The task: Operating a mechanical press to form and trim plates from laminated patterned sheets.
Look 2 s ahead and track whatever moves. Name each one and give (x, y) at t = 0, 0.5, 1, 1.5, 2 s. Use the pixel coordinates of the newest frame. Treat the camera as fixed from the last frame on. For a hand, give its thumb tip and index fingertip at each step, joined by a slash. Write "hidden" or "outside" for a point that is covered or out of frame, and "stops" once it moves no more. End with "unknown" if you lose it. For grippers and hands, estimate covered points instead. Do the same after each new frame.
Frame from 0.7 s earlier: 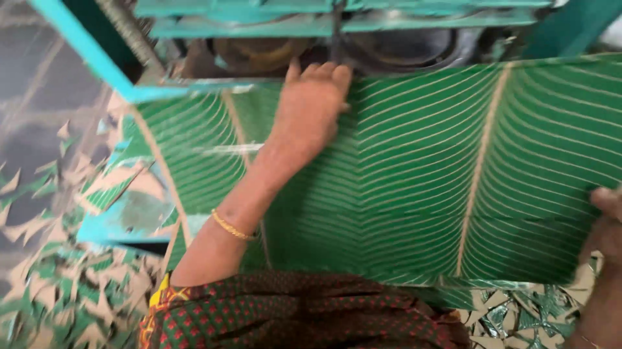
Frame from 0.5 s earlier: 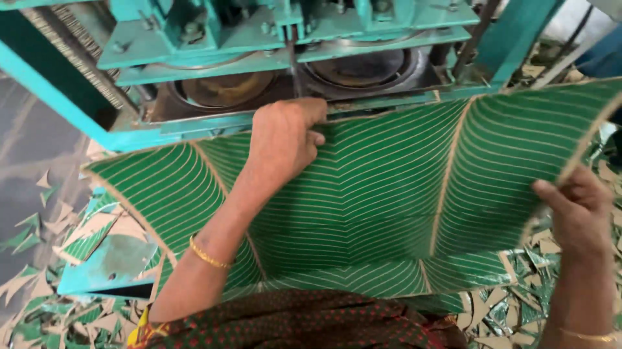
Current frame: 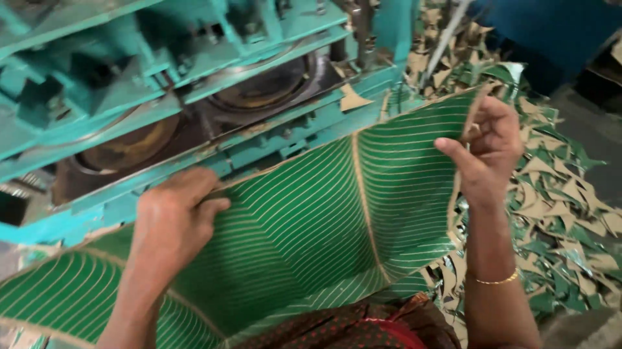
green leaf-patterned laminated sheet: (277, 238) (238, 240) (246, 251) (242, 259) (240, 277)
green leaf-patterned laminated sheet: hidden hidden hidden (260, 197) (230, 187)
left hand: (227, 205)/(210, 193) (362, 204)/(383, 157) (407, 213)/(410, 198) (400, 251)/(405, 236) outside/(306, 310)
right hand: (436, 139)/(471, 108) (395, 188)/(428, 168) (406, 227)/(422, 183) (388, 195)/(389, 182) (357, 177)/(354, 159)

